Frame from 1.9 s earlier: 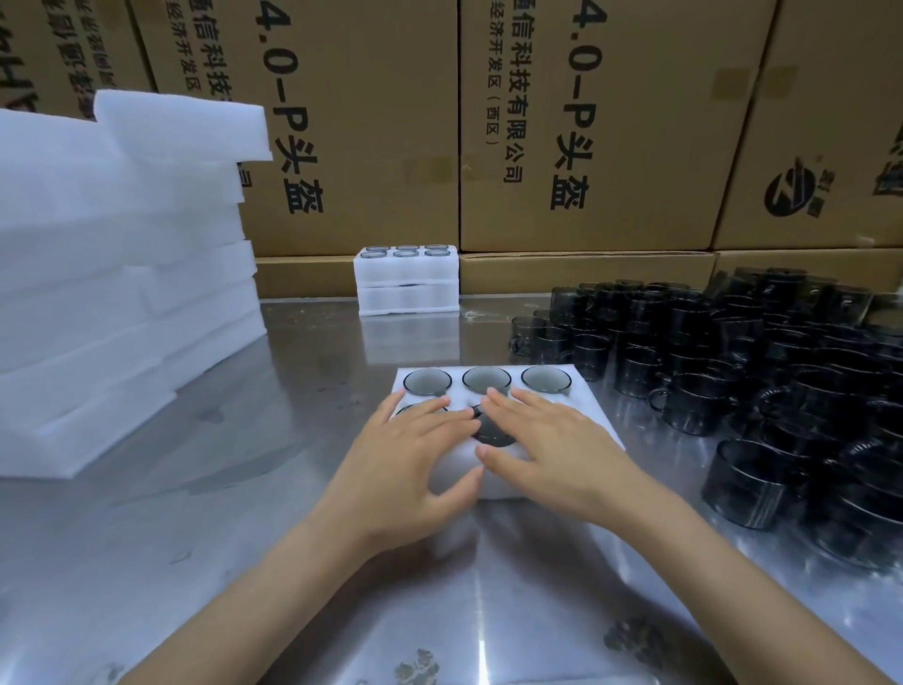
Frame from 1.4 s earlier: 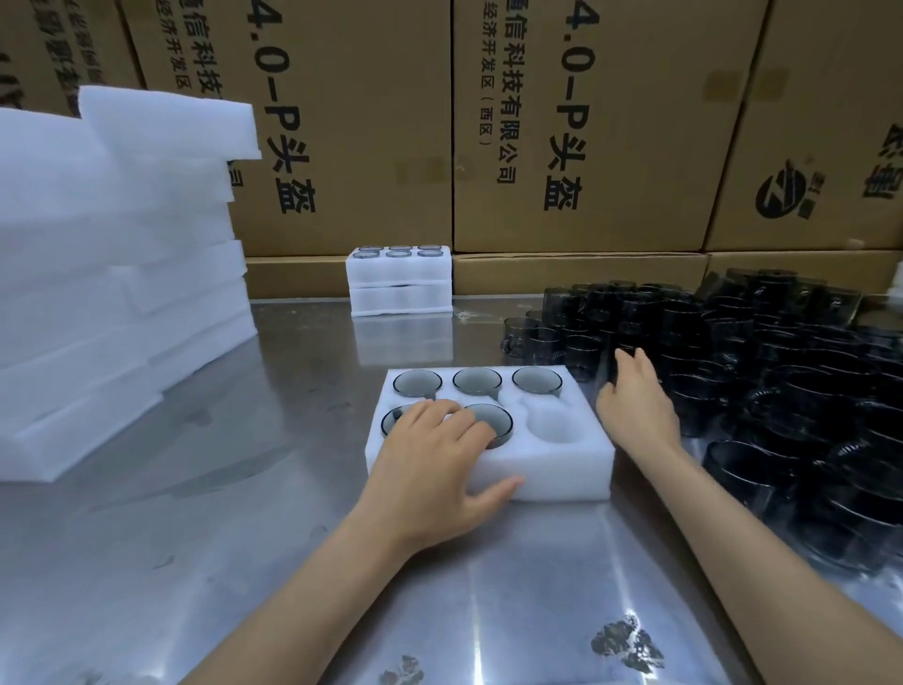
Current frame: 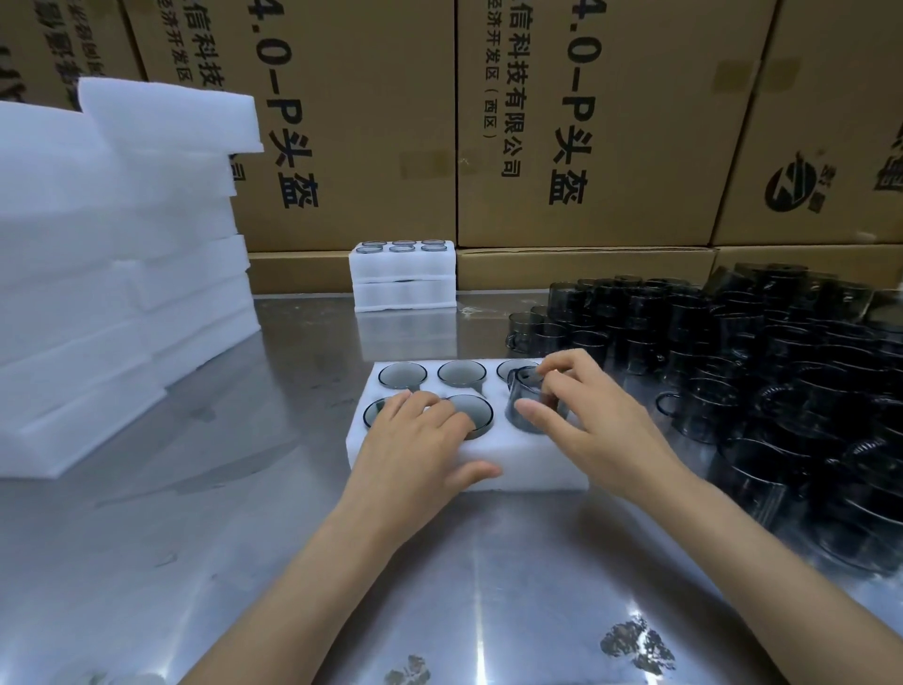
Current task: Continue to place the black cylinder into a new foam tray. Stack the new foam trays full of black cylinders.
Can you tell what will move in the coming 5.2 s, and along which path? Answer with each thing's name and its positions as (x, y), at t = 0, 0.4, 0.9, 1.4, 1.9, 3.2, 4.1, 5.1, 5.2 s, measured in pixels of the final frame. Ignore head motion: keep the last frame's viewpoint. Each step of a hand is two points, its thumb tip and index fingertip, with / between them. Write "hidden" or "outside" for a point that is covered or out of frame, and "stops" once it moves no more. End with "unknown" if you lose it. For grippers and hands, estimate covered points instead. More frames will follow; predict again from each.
white foam tray: (467, 424) (466, 423) (466, 424) (469, 424) (433, 347) (397, 227) stops
smoky black glass mug: (533, 398) (532, 408) (533, 412) (534, 412) (489, 331) (429, 214) stops
left hand: (493, 469)/(453, 448) (498, 468)/(469, 436) (545, 482)/(536, 414) (399, 413)/(352, 390) (373, 375)/(360, 351) (430, 403)/(401, 407) (392, 407)/(408, 404) (404, 431)/(407, 430) (386, 423)/(380, 423)
right hand: (526, 401)/(547, 415) (522, 413)/(507, 367) (536, 418)/(515, 378) (560, 410)/(548, 424) (500, 317)/(494, 335) (436, 214)/(439, 225) (429, 242)/(459, 245) (411, 431)/(384, 411) (409, 431)/(388, 423)

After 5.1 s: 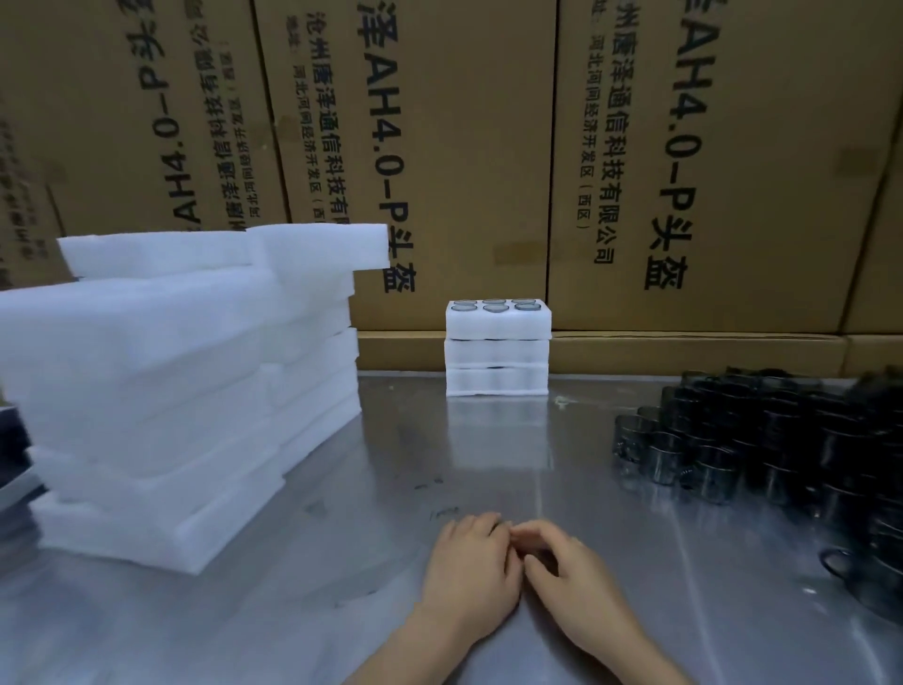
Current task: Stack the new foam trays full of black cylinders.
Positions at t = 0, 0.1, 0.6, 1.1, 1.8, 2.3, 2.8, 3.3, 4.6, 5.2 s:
white foam tray: (320, 247) (320, 247) (323, 247) (333, 252) (542, 470) (544, 590) (627, 603) (644, 602) (640, 613) (640, 613)
left hand: (517, 559)/(517, 554) (499, 548)/(489, 544) (304, 268)/(310, 190) (297, 283)/(298, 237) (443, 484)/(419, 441) (399, 539)/(409, 501) (506, 499)/(507, 532) (523, 549)/(522, 510) (523, 552)/(522, 500) (518, 550)/(536, 490)
right hand: (525, 560)/(498, 537) (523, 561)/(501, 549) (523, 554)/(502, 557) (520, 554)/(505, 568) (608, 505)/(599, 492) (678, 503)/(654, 495) (707, 525)/(691, 527) (716, 515)/(723, 531) (573, 498)/(553, 492) (556, 510)/(551, 511)

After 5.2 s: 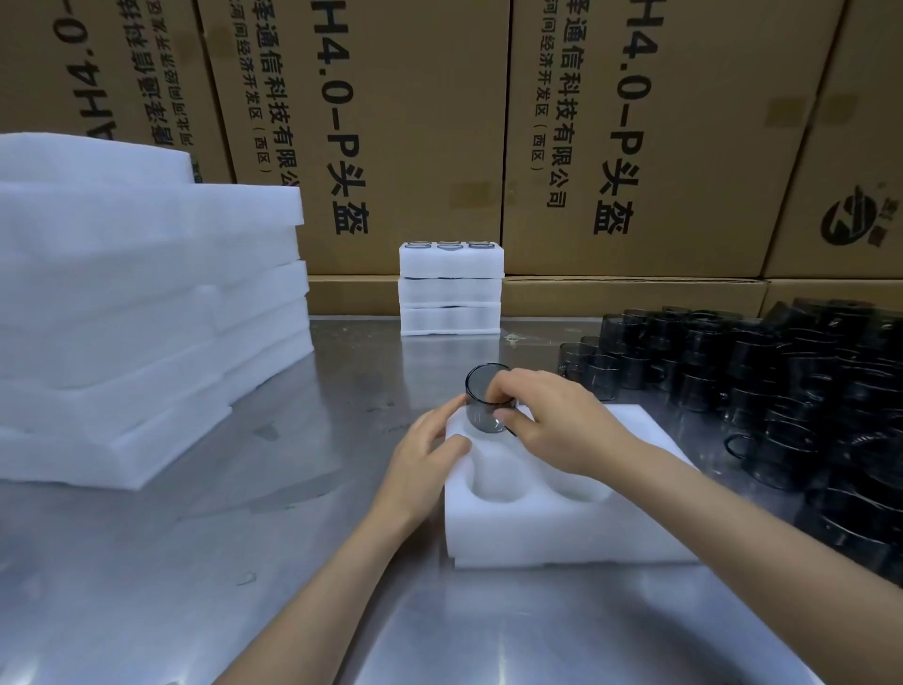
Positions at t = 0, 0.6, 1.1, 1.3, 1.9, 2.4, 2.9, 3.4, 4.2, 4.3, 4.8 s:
smoky black glass mug: (490, 398) (492, 415) (489, 423) (492, 423) stops
smoky black glass mug: (604, 376) (604, 376) (604, 376) (604, 376) (600, 382) (603, 394) (577, 374) (569, 418) (568, 425) stops
left hand: (463, 443)/(482, 393) (467, 436)/(471, 392) (476, 450)/(505, 423) (482, 444)/(509, 425) (467, 458)/(501, 434) (468, 460)/(500, 436) (468, 460)/(499, 437) (466, 459)/(499, 437) (546, 450)/(559, 413) (543, 446)/(559, 410) (536, 447)/(561, 444)
right hand: (499, 405)/(494, 407) (491, 416)/(479, 419) (506, 434)/(485, 406) (507, 422)/(488, 404) (597, 373)/(604, 370) (607, 373)/(620, 397) (598, 368)/(584, 373) (579, 413)/(564, 416) (578, 419)/(559, 395) (622, 388)/(611, 374) (691, 423)/(719, 419)

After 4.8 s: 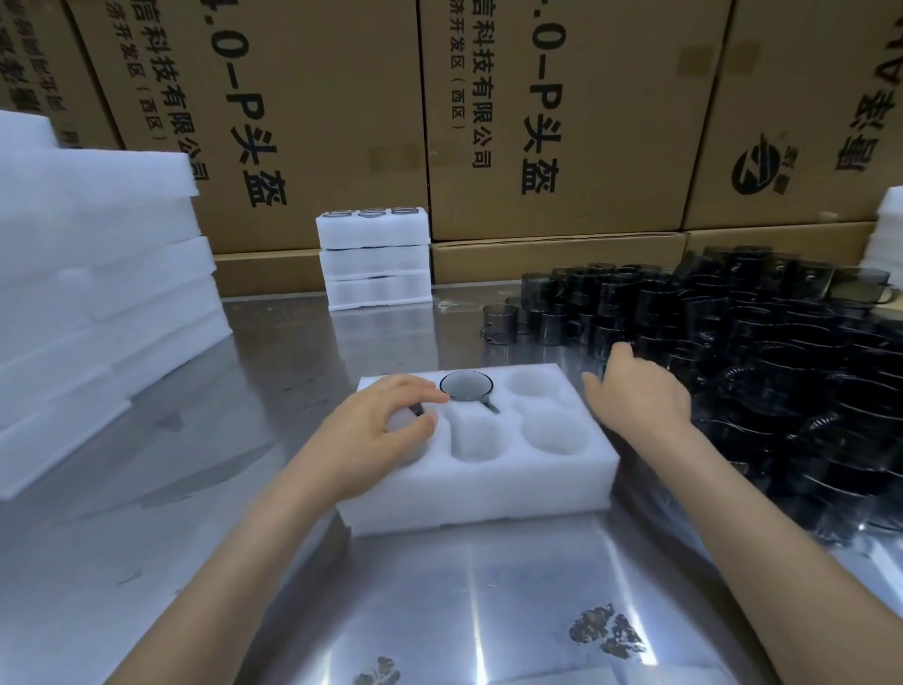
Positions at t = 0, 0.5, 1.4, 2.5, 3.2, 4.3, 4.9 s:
smoky black glass mug: (631, 376) (531, 343) (528, 374) (532, 382) stops
smoky black glass mug: hidden hidden hidden hidden hidden (446, 368) (392, 422)
left hand: (434, 409)/(458, 403) (432, 410)/(458, 399) (432, 411)/(457, 399) (539, 421)/(547, 370) (512, 386)/(522, 382) (472, 385)/(457, 376) (336, 358)/(379, 356)
right hand: (593, 371)/(619, 366) (527, 340)/(525, 310) (517, 372)/(502, 351) (551, 371)/(530, 358) (663, 380)/(683, 349) (461, 345)/(446, 314) (361, 452)/(391, 391)

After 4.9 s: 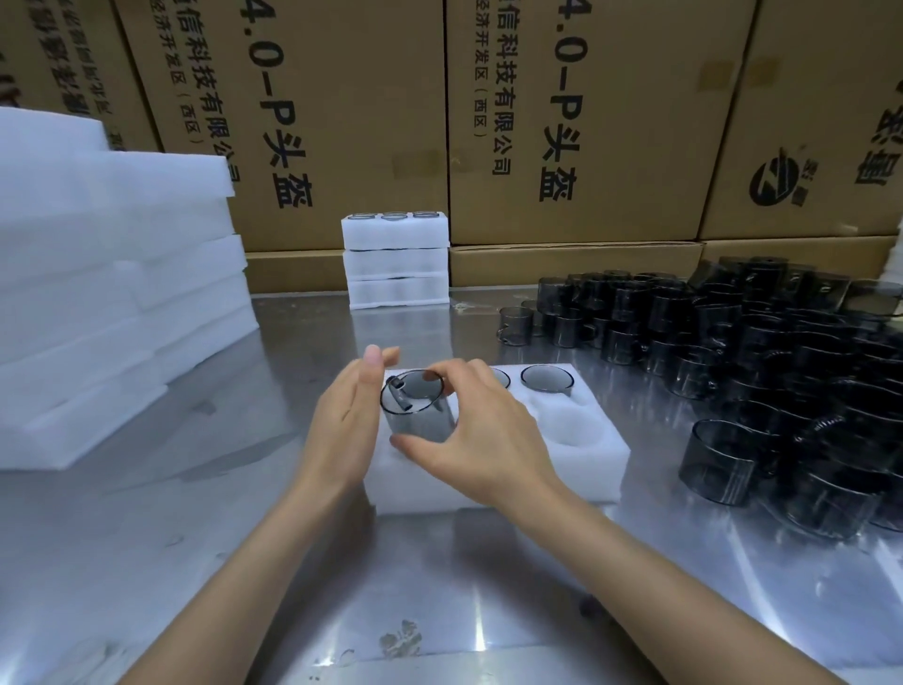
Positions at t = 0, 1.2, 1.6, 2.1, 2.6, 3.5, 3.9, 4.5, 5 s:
smoky black glass mug: (418, 410) (416, 419) (431, 427) stops
smoky black glass mug: (721, 460) (721, 460) (721, 460) (726, 459) (658, 446) (500, 412) stops
left hand: (369, 348)/(406, 349) (401, 441)/(417, 386) (404, 457)/(414, 399) (402, 452)/(419, 405) (401, 451)/(420, 406) (397, 448)/(415, 406) (412, 440)/(427, 390) (478, 439)/(474, 446) (528, 460)/(476, 456)
right hand: (389, 436)/(417, 382) (411, 435)/(415, 383) (428, 408)/(425, 385) (643, 403)/(638, 387) (616, 413)/(644, 404) (486, 422)/(487, 423) (495, 400)/(485, 377) (491, 424)/(470, 396) (658, 411)/(682, 396)

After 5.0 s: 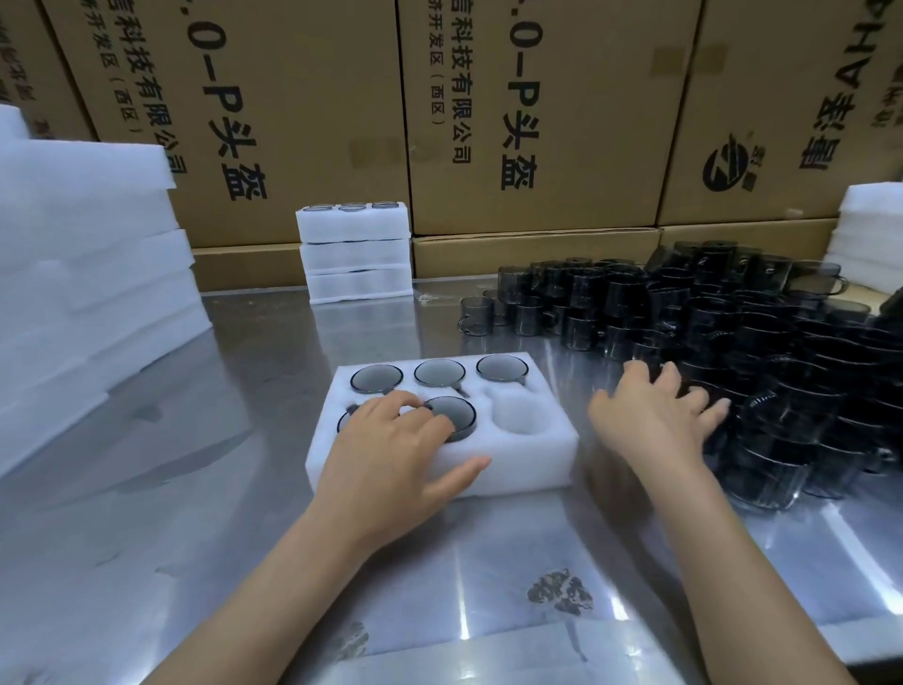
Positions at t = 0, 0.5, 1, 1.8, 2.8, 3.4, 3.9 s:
white foam tray: (443, 425) (443, 425) (443, 425) (443, 425) (443, 425) (443, 425) (407, 375)
smoky black glass mug: (377, 379) (377, 379) (377, 379) (377, 379) (377, 379) (377, 379) (350, 336)
smoky black glass mug: (439, 373) (439, 373) (439, 373) (439, 373) (439, 373) (439, 373) (413, 336)
smoky black glass mug: (502, 369) (502, 369) (502, 369) (502, 369) (502, 369) (502, 369) (471, 326)
smoky black glass mug: (353, 421) (353, 421) (353, 421) (353, 421) (353, 421) (353, 421) (331, 374)
smoky black glass mug: (447, 417) (447, 417) (447, 417) (447, 417) (447, 417) (447, 417) (409, 372)
smoky black glass mug: (684, 421) (607, 399) (523, 360) (497, 388) (494, 399) (499, 402) (494, 387)
left hand: (478, 451)/(429, 449) (480, 450)/(425, 450) (465, 447)/(425, 434) (463, 463)/(439, 424) (506, 470)/(493, 398) (485, 462)/(477, 388) (339, 375)/(347, 366)
right hand: (608, 395)/(633, 379) (581, 391)/(608, 372) (516, 358)/(522, 361) (459, 379)/(497, 408) (506, 386)/(492, 358) (517, 379)/(522, 355) (521, 362)/(493, 408)

